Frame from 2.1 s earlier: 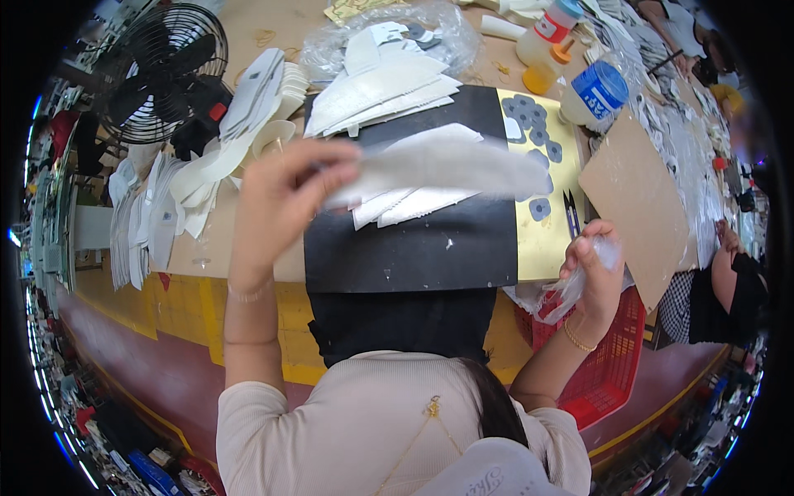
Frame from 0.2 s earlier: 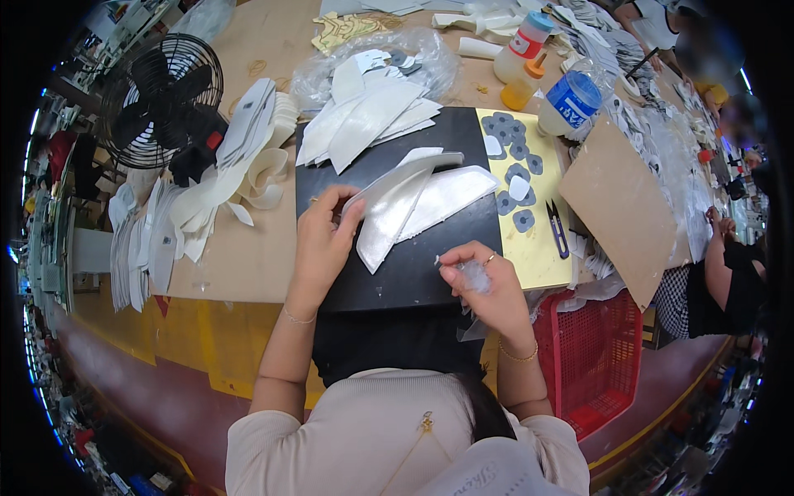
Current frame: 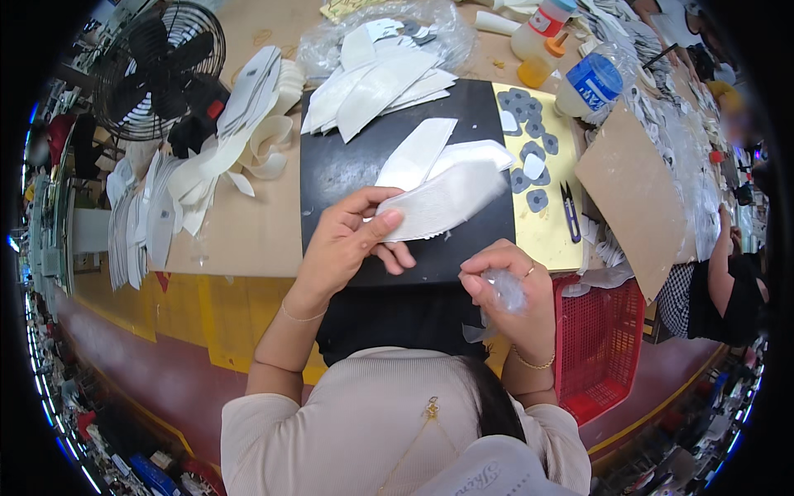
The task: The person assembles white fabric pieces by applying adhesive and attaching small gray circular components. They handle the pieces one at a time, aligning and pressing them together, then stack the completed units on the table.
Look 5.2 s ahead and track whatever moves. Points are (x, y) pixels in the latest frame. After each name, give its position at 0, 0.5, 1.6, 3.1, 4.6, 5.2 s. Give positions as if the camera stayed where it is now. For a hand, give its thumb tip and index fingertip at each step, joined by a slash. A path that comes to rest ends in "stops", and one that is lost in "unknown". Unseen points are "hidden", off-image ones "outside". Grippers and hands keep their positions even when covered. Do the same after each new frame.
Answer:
white fabric piece: (444, 198) (463, 218) (449, 234) (388, 74) stops
white fabric piece: (414, 155) (414, 155) (414, 155) (414, 155) (460, 227) (470, 229)
crumpled clear plastic film: (502, 291) (438, 253) (469, 267) (599, 269) (445, 271) (446, 267)
left hand: (394, 214)/(405, 204) (392, 256)/(400, 225) (395, 261)/(398, 247) (356, 75)/(359, 68) (399, 249)/(403, 233) (399, 264)/(408, 246)
right hand: (461, 276)/(464, 266) (402, 245)/(405, 242) (439, 257)/(447, 260) (603, 240)/(616, 249) (415, 262)/(417, 255) (412, 258)/(416, 260)

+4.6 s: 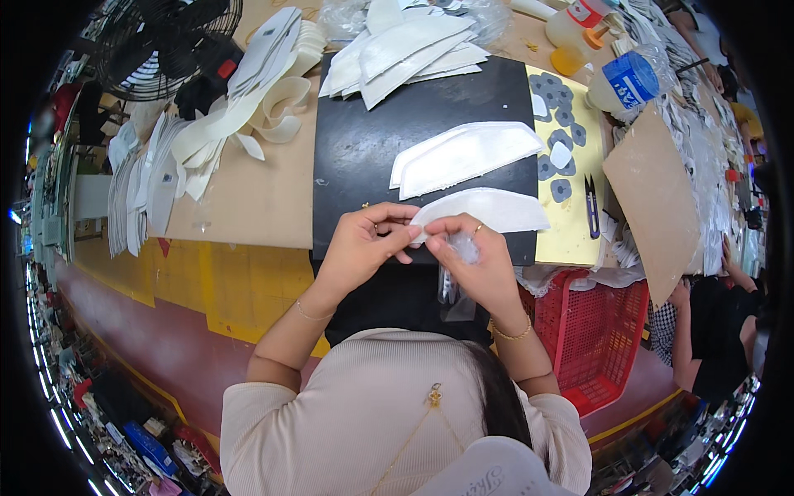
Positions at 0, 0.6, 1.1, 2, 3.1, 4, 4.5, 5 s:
white fabric piece: (481, 208) (491, 211) (477, 211) (441, 251) (417, 70) stops
crumpled clear plastic film: (462, 253) (463, 249) (465, 261) (506, 253) (587, 262) (463, 217) stops
left hand: (416, 226)/(420, 209) (414, 242)/(426, 223) (418, 236)/(424, 233) (393, 243)/(411, 232) (419, 181)/(402, 142) (416, 194)/(420, 172) (415, 209)/(424, 191) (415, 213)/(420, 198)
right hand: (432, 241)/(434, 233) (428, 237)/(431, 239) (434, 254)/(438, 253) (467, 267)/(499, 250) (582, 236)/(595, 230) (432, 199)/(434, 191) (433, 201)/(433, 202) (430, 208)/(427, 211)

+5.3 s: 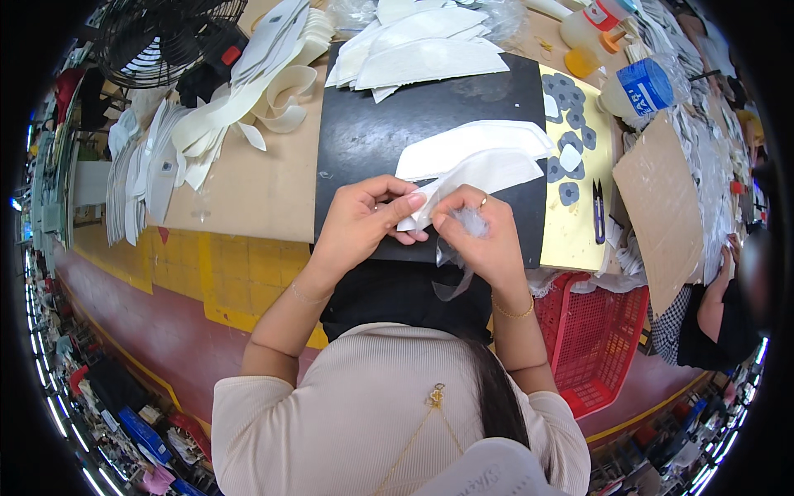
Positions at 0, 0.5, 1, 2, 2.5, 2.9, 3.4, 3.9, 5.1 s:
white fabric piece: (478, 176) (473, 181) (460, 206) (452, 210) (480, 204) (359, 130) (358, 170) (407, 231) (445, 212)
white perforated piece: hidden hidden hidden hidden (481, 223) (443, 201) (455, 206) (455, 206) hidden
crumpled clear plastic film: (468, 228) (474, 230) (554, 235) (560, 285) (516, 282) (513, 282) (490, 272) (524, 259) (543, 214)
left hand: (420, 199)/(423, 195) (418, 221)/(418, 203) (401, 212)/(395, 204) (479, 238)/(481, 206) (460, 209)/(461, 201) (324, 125)/(331, 120) (290, 183)/(327, 139) (352, 205)/(367, 189) (387, 209)/(367, 230)
right hand: (437, 217)/(438, 215) (441, 216)/(452, 224) (539, 209)/(553, 216) (544, 265)/(552, 243) (501, 272)/(504, 241) (499, 276)/(505, 239) (460, 272)/(471, 201) (485, 256)/(491, 252) (511, 207)/(523, 208)

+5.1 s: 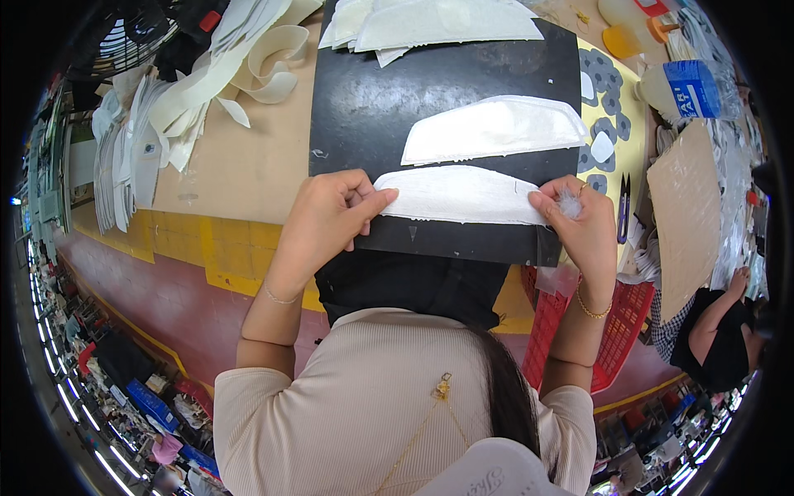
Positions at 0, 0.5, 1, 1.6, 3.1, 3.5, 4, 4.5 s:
white fabric piece: (459, 195) (457, 195) (459, 196) (449, 192) (477, 198) (433, 9) stops
white fabric piece: (494, 129) (494, 129) (494, 129) (494, 129) (494, 129) (494, 129) (502, 130) (510, 130)
crumpled clear plastic film: (568, 207) (567, 206) (564, 207) (551, 265) (564, 268) (565, 269) (517, 236) (486, 205)
left hand: (393, 191)/(369, 213) (390, 192)/(368, 213) (384, 194)/(354, 209) (510, 248)/(533, 192) (418, 190)/(425, 165) (392, 54)/(351, 13) (439, 151)/(425, 128) (429, 189)/(446, 159)
right hand: (534, 195)/(546, 197) (533, 194)/(546, 197) (532, 194)/(546, 196) (559, 260)/(549, 207) (586, 231)/(587, 198) (578, 234)/(581, 207) (493, 209)/(494, 186) (449, 180)/(453, 179)

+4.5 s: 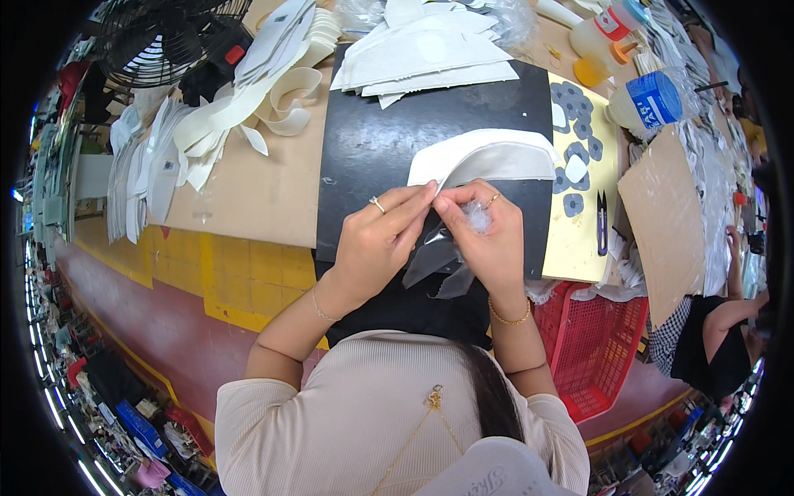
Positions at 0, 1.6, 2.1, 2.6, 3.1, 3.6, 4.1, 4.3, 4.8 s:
white fabric piece: (490, 159) (466, 215) (431, 54) stops
white fabric piece: (449, 150) (449, 150) (449, 150) (485, 156) (504, 168) (506, 172) (497, 176) (478, 189) (480, 192)
crumpled clear plastic film: (471, 223) (580, 295) (616, 288) (503, 241) (484, 233) (488, 234) (477, 242) (500, 256) (508, 254)
left hand: (422, 212)/(436, 184) (390, 208)/(400, 198) (410, 124)/(385, 91) (430, 185)/(420, 146) (442, 206)/(445, 183) (436, 223)/(447, 202) (438, 232)/(442, 216) (418, 222)/(420, 207) (420, 232)/(426, 214)
right hand: (440, 203)/(443, 203) (584, 268)/(597, 265) (638, 262)/(650, 253) (474, 226)/(481, 214) (453, 208)/(457, 197) (453, 218)/(455, 220) (439, 230)/(460, 232) (476, 232)/(487, 233) (471, 234)/(479, 231)

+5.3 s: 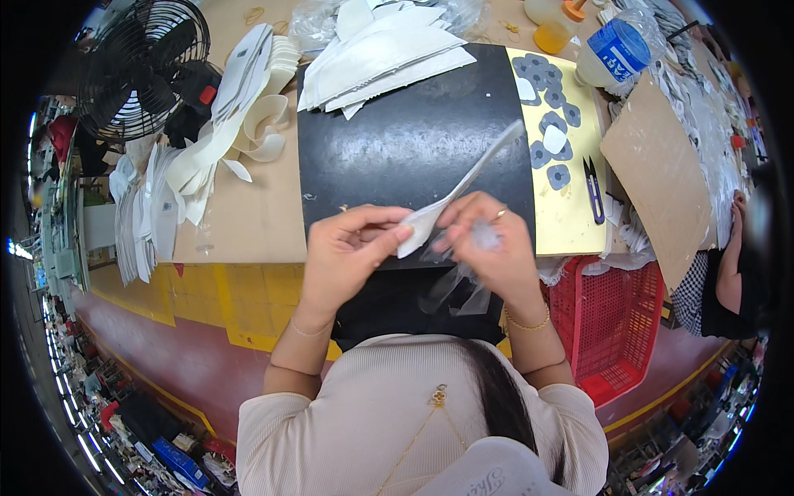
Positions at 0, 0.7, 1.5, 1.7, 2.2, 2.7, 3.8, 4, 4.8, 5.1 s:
white fabric piece: (457, 192) (438, 210) (428, 200) (428, 200) (428, 200) (428, 200) hidden hidden hidden hidden
crumpled clear plastic film: (479, 244) (603, 282) (566, 257) (563, 265) hidden hidden hidden hidden hidden hidden
stack of white fabric pieces: (382, 58) (382, 58) (382, 58) (382, 58) (382, 58) (382, 58) (388, 59) (393, 59) (357, 94) (353, 111)
left hand: (404, 232)/(404, 211) (349, 212)/(349, 199) (520, 293)/(529, 271) (546, 274)/(558, 254) (532, 268)/(557, 251) (494, 344)/(513, 323) (384, 87)/(344, 42) (386, 95)/(345, 41) (367, 141)/(335, 81) (342, 111)/(332, 94)
right hand: (453, 224)/(463, 227) (632, 239)/(637, 246) (581, 233)/(586, 229) (584, 239)/(582, 231) (567, 218)/(566, 208) (573, 297)/(571, 290) (423, 35)/(400, 10) (372, 5)/(348, 9) (491, 37)/(474, 21) (396, 150)/(385, 132)

